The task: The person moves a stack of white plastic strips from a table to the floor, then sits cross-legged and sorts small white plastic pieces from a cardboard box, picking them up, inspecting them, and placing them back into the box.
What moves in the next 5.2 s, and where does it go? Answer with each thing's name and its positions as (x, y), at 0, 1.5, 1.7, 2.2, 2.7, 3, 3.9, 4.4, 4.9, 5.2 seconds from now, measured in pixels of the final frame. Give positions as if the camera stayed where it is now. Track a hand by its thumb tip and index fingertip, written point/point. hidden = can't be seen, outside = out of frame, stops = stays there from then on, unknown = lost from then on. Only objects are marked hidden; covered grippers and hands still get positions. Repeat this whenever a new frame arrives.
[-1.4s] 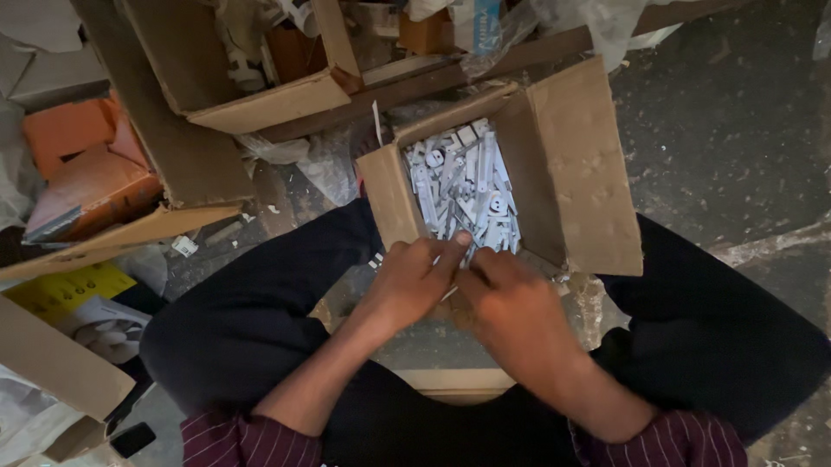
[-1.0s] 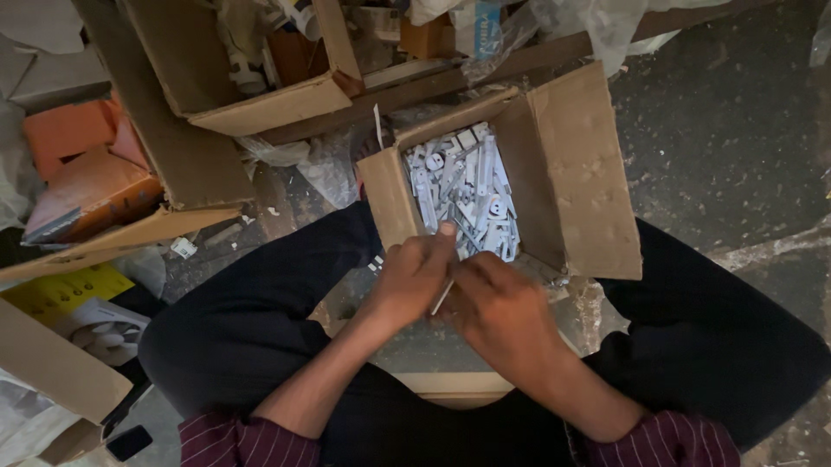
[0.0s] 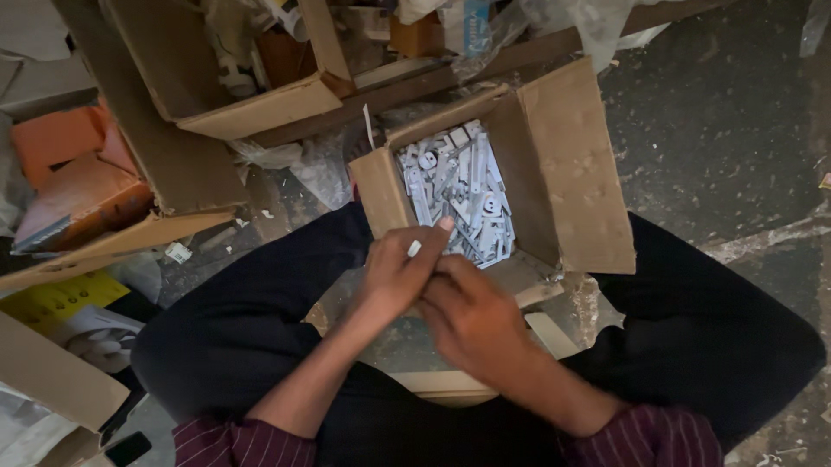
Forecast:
bundle of white plastic strips: (414, 250) (383, 243) (380, 244) (382, 243) (379, 234) (378, 234) (400, 240) (405, 256) stops
left hand: (443, 227)/(439, 253) (377, 185)/(384, 255) (373, 183)/(382, 254) (376, 187)/(379, 251) (375, 182)/(370, 251) (375, 180)/(374, 244) (396, 203)/(395, 173) (392, 184)/(422, 246) (403, 202)/(409, 251) (404, 205)/(410, 252)
right hand: (423, 307)/(421, 286) (480, 237)/(491, 223) (474, 239)/(487, 228) (465, 210)/(470, 212) (448, 192)/(452, 175) (444, 205)/(445, 195) (446, 261)/(440, 251) (424, 257)/(413, 245) stops

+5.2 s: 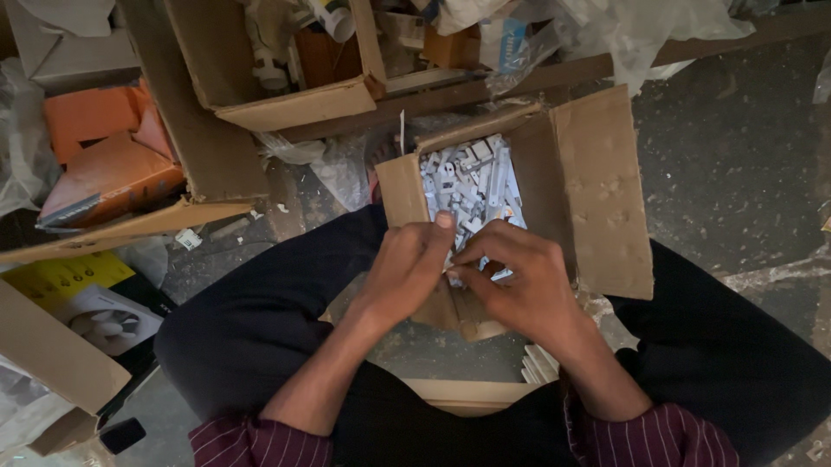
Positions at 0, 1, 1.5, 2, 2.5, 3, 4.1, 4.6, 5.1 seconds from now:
bundle of white plastic strips: (447, 265) (416, 255) (417, 248) (419, 251) (418, 261) (414, 252) stops
left hand: (446, 217)/(443, 263) (413, 220)/(420, 254) (415, 215)/(414, 255) (415, 218)/(418, 261) (416, 228)/(411, 255) (410, 225)/(405, 250) (411, 222)/(412, 262) stops
right hand: (460, 270)/(458, 259) (484, 205)/(480, 188) (460, 223)/(459, 205) (465, 237)/(464, 222) (488, 282)/(488, 256) (453, 204)/(451, 176) (485, 189)/(498, 188) (464, 224)/(477, 217) (460, 228)/(477, 210)

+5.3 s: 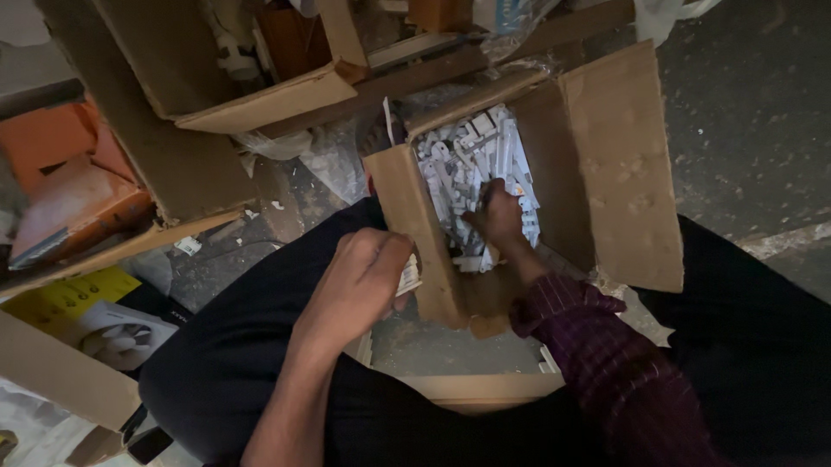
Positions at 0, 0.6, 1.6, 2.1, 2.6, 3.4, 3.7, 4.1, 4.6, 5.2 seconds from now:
bundle of white plastic strips: (409, 275) (406, 276) (402, 281) (404, 275) (404, 272) (382, 215) (395, 226) (396, 232) (440, 244) (474, 273)
small bunch of white plastic pieces: hidden hidden (487, 210) hidden hidden (465, 200) (441, 257) (433, 276) hidden hidden
left hand: (404, 240)/(409, 286) (400, 243)/(404, 283) (394, 255)/(391, 286) (395, 252)/(394, 283) (394, 242)/(394, 280) (438, 214)/(397, 186) (451, 218)/(412, 194) (420, 207)/(416, 202) (476, 255)/(458, 220) (497, 310)/(484, 244)
right hand: (464, 218)/(485, 192) (468, 219)/(481, 192) (481, 203)/(479, 199) (475, 217)/(478, 195) (473, 224)/(477, 204) (480, 222)/(486, 202) (449, 254)/(447, 236) (437, 269)/(425, 251) (481, 238)/(482, 205) (490, 264)/(460, 205)

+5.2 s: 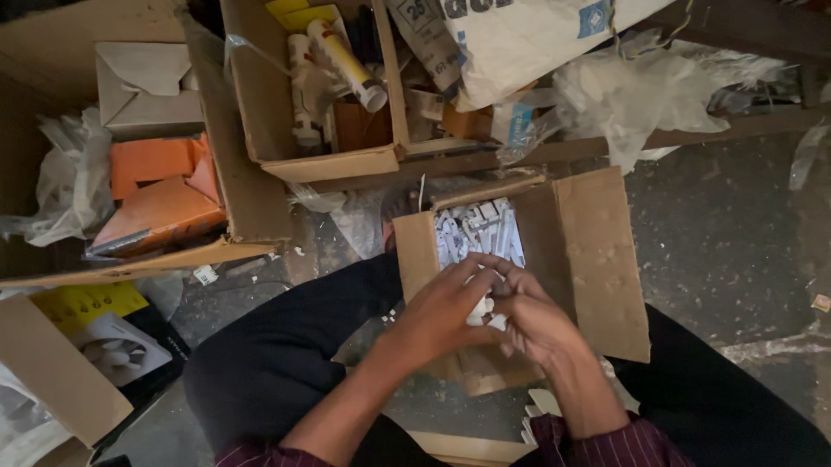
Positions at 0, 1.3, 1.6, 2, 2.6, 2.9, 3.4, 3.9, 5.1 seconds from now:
bundle of white plastic strips: (483, 311) (460, 297) (459, 293) (446, 273) (450, 272) (441, 271) (438, 268) (430, 266) (440, 281)
left hand: (501, 340)/(496, 284) (492, 330)/(481, 284) (487, 323)/(481, 282) (475, 282)/(464, 259) (486, 287)/(463, 253) (474, 272)/(457, 242) (470, 267)/(469, 255) (465, 264)/(460, 262) (475, 292)/(472, 282)
right hand: (496, 309)/(475, 260) (482, 305)/(465, 264) (486, 302)/(470, 260) (481, 293)/(476, 252) (477, 289)/(478, 249) (468, 296)/(469, 258) (469, 293)/(474, 264) (462, 298)/(463, 267) (470, 295)/(472, 266)

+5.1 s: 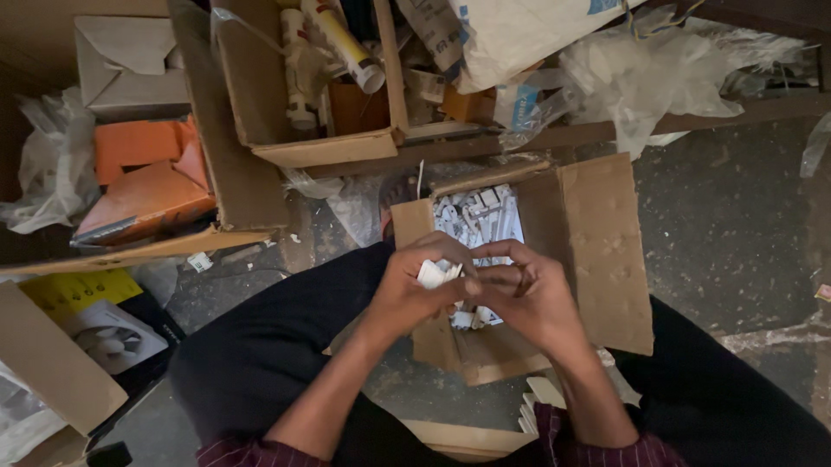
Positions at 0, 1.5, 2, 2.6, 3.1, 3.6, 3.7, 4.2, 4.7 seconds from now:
bundle of white plastic strips: (439, 272) (450, 272) (446, 273) (429, 261) (405, 248) (414, 253) (415, 252) (413, 255) (423, 256)
left hand: (475, 285)/(472, 275) (477, 273)/(478, 251) (473, 277)/(477, 266) (460, 266)/(469, 253) (431, 256)/(435, 241) (439, 264)/(443, 249) (439, 265)/(444, 250) (437, 268)/(441, 258) (449, 270)/(451, 264)
right hand: (470, 288)/(472, 257) (471, 287)/(476, 249) (467, 286)/(464, 249) (494, 272)/(502, 220) (500, 264)/(499, 246) (494, 282)/(507, 265) (494, 277)/(511, 255) (474, 240)/(481, 196) (467, 264)/(466, 237)

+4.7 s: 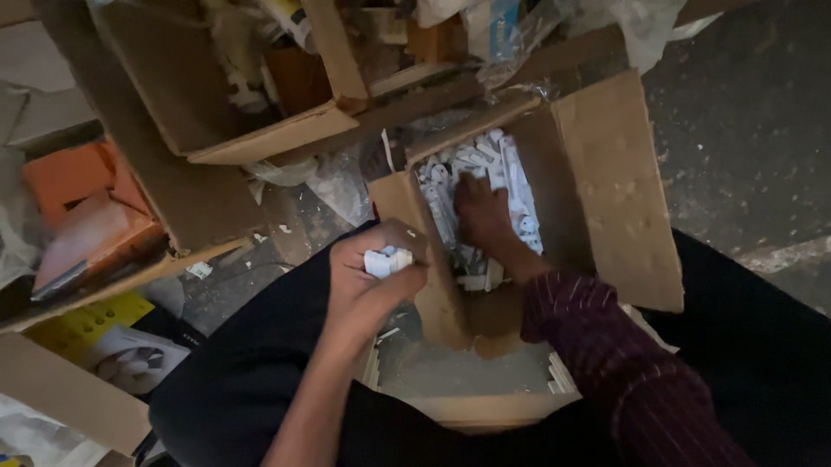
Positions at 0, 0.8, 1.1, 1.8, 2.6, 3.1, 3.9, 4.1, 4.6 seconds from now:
bundle of white plastic strips: (387, 262) (390, 268) (385, 271) (377, 268) (381, 265) (383, 261) (376, 271) (375, 275) (382, 275)
left hand: (422, 272)/(421, 266) (424, 279)/(421, 274) (420, 281)/(419, 275) (409, 282)/(405, 274) (413, 280)/(412, 274) (413, 276)/(411, 268) (406, 283)/(404, 277) (409, 286)/(408, 284) (414, 289)/(413, 282)
right hand: (467, 226)/(462, 196) (489, 248)/(485, 231) (499, 243)/(501, 227) (481, 197)/(487, 151) (464, 222)/(473, 207) (466, 214)/(469, 198) (502, 157)/(505, 152) (507, 160)/(511, 155) (484, 222)/(504, 208)

